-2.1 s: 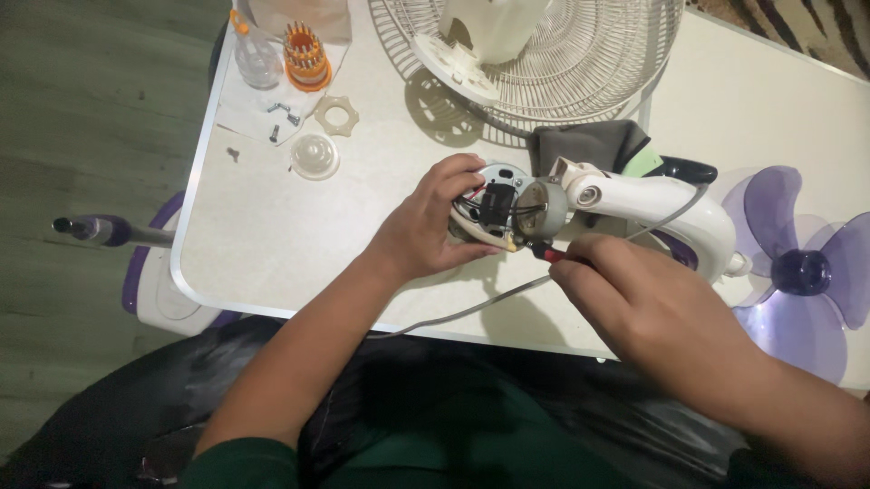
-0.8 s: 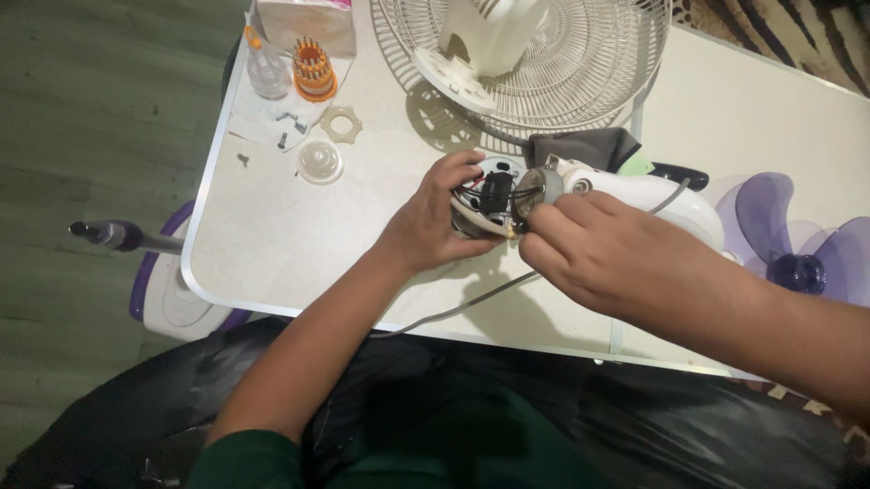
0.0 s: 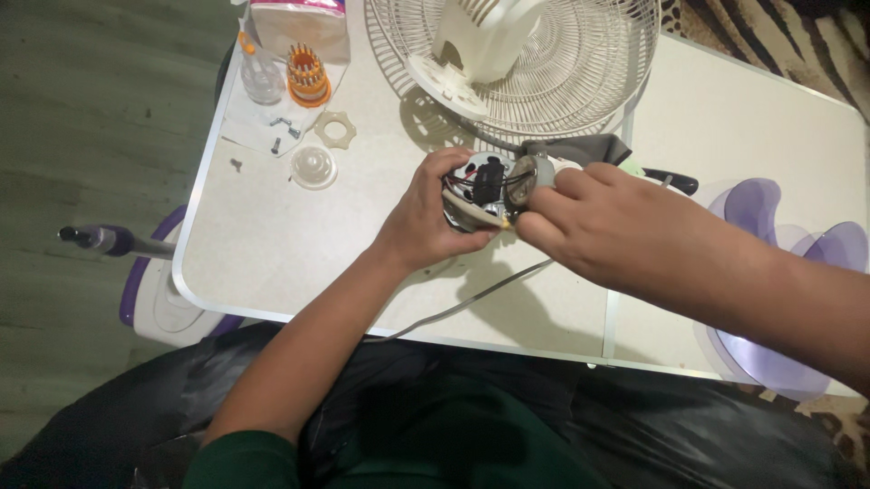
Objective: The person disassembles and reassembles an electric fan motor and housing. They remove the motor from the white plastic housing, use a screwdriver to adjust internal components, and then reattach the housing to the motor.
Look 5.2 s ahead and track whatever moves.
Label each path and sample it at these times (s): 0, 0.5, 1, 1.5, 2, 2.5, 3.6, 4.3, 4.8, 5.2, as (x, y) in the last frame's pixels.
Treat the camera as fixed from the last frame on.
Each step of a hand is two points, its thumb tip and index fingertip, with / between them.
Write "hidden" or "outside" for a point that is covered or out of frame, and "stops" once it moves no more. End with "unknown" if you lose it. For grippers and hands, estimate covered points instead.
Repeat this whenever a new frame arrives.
red-handled screwdriver: hidden hidden hidden hidden hidden hidden hidden (587, 161) (534, 170) (528, 186)
silver fan motor with white neck: (485, 190) (484, 188) (485, 189) (486, 184) (484, 182) (481, 187) (484, 188) (483, 206) (485, 209) (484, 221)
left hand: (494, 237)/(462, 159) (492, 234)/(462, 158) (495, 235)/(464, 159) (495, 229)/(461, 153) (494, 230)/(460, 154) (494, 230)/(460, 154) (491, 235)/(457, 158) (489, 251)/(455, 178) (491, 258)/(458, 202) (492, 266)/(457, 212)
right hand: (585, 238)/(548, 224) (571, 231)/(547, 210) (572, 232)/(540, 219) (572, 224)/(540, 202) (581, 220)/(546, 198) (565, 224)/(527, 214) (573, 230)/(537, 214) (621, 180)/(617, 160) (575, 184)/(555, 160) (585, 200)/(532, 172)

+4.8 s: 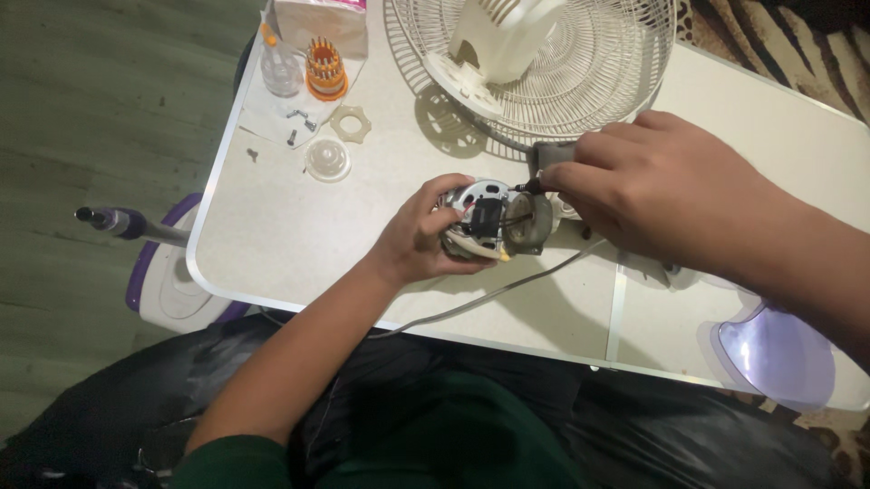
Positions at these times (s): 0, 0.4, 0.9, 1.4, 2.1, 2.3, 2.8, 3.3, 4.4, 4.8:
red-handled screwdriver: (537, 186) (528, 200) (526, 200) (525, 200) (521, 200) hidden hidden hidden (629, 154) (673, 219)
silver fan motor with white neck: (485, 220) (484, 232) (484, 231) (484, 232) (485, 231) (484, 233) (482, 237) (481, 234) (481, 234) (478, 251)
left hand: (489, 269)/(459, 213) (490, 278)/(457, 223) (490, 280)/(456, 221) (491, 278)/(456, 222) (489, 277)/(456, 221) (490, 278)/(456, 221) (484, 281)/(455, 225) (487, 281)/(458, 223) (482, 282)/(463, 204) (470, 295)/(471, 217)
right hand: (577, 203)/(559, 177) (587, 218)/(534, 188) (591, 220)/(536, 188) (594, 215)/(537, 186) (596, 218)/(532, 188) (588, 211)/(520, 199) (572, 220)/(514, 211) (582, 220)/(535, 199) (652, 167)/(627, 129) (656, 231)/(651, 195)

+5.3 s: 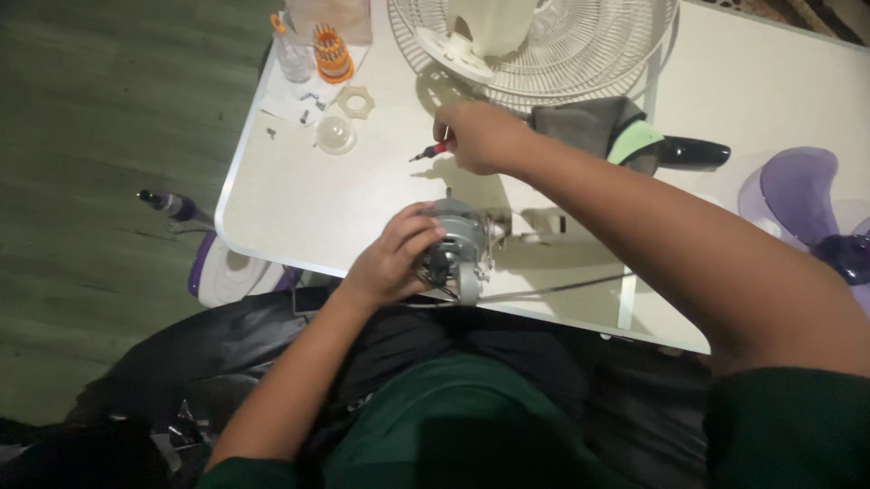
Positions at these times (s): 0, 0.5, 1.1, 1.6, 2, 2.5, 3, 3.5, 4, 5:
red-handled screwdriver: (435, 149) (433, 161) (449, 164) stops
silver fan motor with white neck: (451, 240) (450, 238) (450, 232) (444, 232) (442, 230) (437, 226) (443, 221) (439, 222) (438, 225) (442, 231)
left hand: (439, 277)/(441, 230) (433, 268)/(444, 230) (430, 263)/(440, 228) (427, 252)/(425, 234) (434, 257)/(421, 237) (437, 260)/(419, 234) (433, 253)/(441, 231) (417, 249)/(453, 229) (395, 259)/(439, 230) (463, 282)/(445, 225)
right hand: (451, 145)/(443, 139) (436, 163)/(446, 143) (558, 272)/(544, 220) (567, 265)/(541, 214) (559, 274)/(548, 223) (561, 264)/(545, 209) (550, 264)/(539, 216) (546, 268)/(536, 219) (546, 268)/(533, 218) (549, 281)/(534, 230)

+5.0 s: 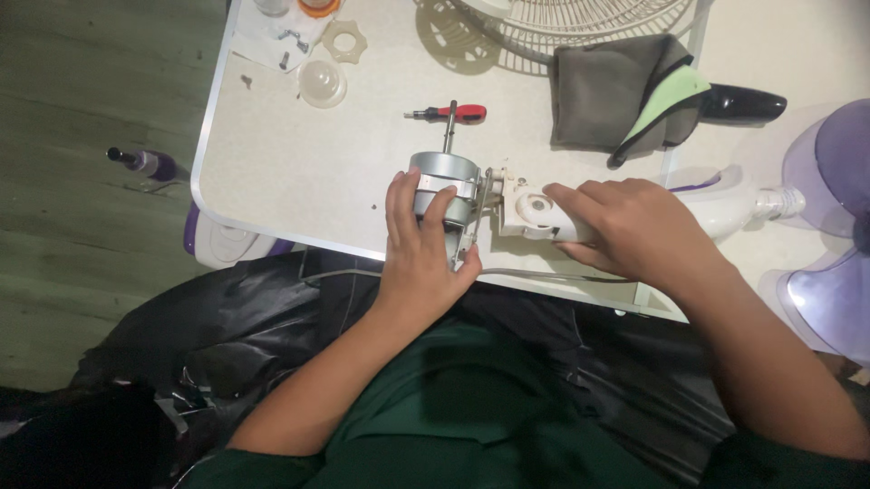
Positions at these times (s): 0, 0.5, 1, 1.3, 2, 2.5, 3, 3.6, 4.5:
red-handled screwdriver: (453, 113) (453, 113) (453, 113) (453, 113) (453, 113) (453, 113) (453, 113) (455, 118) (386, 135)
left hand: (469, 249)/(447, 187) (474, 245)/(448, 189) (478, 248)/(488, 200) (479, 251)/(489, 203) (477, 253)/(450, 182) (477, 250)/(446, 184) (440, 216)/(397, 143) (435, 125)/(437, 95) (367, 153)/(369, 150)
right hand: (567, 250)/(554, 191) (560, 256)/(544, 200) (557, 259)/(548, 203) (548, 261)/(547, 212) (529, 199)/(506, 168) (514, 194)/(498, 181) (517, 196)/(494, 182) (513, 197)/(492, 181) (506, 209)/(501, 183)

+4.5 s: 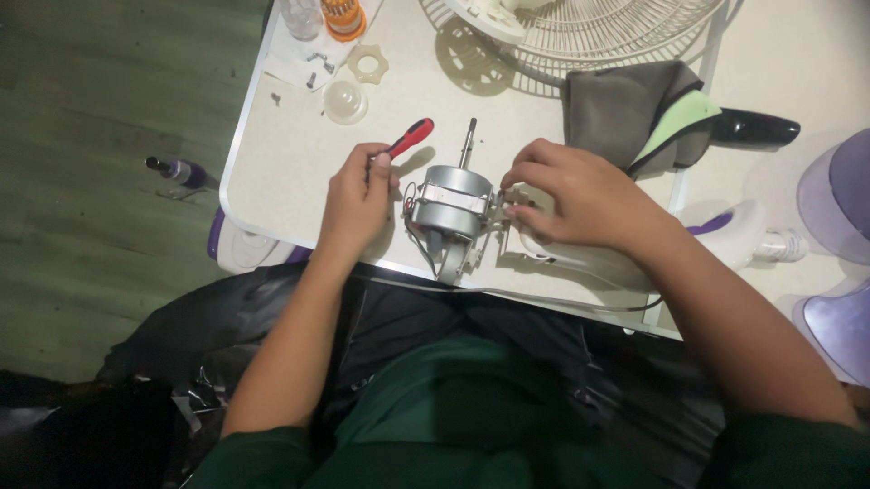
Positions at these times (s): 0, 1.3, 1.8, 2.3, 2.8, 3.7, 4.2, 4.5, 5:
red-handled screwdriver: (404, 141) (521, 164) (515, 164) (519, 191) (502, 205) (571, 179) stops
left hand: (385, 158)/(388, 156) (472, 256)/(416, 172) (467, 262)/(411, 183) (470, 260)/(412, 179) (472, 259)/(414, 178) (473, 238)/(422, 166) (514, 252)/(484, 188) stops
right hand: (512, 213)/(508, 188) (512, 176)/(523, 143) (507, 162)/(516, 140) (511, 199)/(520, 175) (510, 219)/(514, 204) (575, 190)/(584, 178) (568, 182)/(568, 171) (559, 190)/(561, 177) (553, 185)/(557, 173)

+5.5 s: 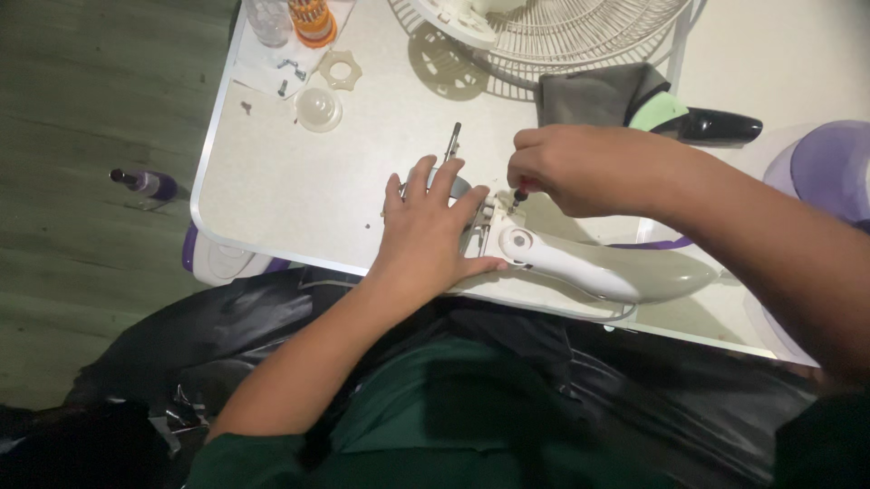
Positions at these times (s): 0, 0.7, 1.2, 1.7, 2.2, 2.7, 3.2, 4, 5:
red-handled screwdriver: (523, 190) (527, 183) (554, 177) (569, 245) (556, 225) (558, 205) (561, 153) (516, 167) (527, 148)
silver fan motor with white neck: (439, 201) (434, 201) (431, 209) (436, 209) (437, 205) (436, 194) (430, 206) (433, 201) (425, 167)
left hand: (500, 272)/(480, 192) (501, 265)/(476, 190) (462, 283)/(442, 207) (447, 281)/(434, 211) (447, 277)/(438, 200) (445, 265)/(433, 176) (429, 277)/(423, 198) (434, 269)/(418, 200) outside
right hand: (537, 189)/(525, 190) (547, 181)/(544, 175) (564, 187)/(565, 177) (577, 251)/(587, 240) (563, 236)/(578, 226) (571, 211)/(583, 200) (585, 169)/(575, 161) (531, 200)/(524, 183) (535, 119)/(531, 46)

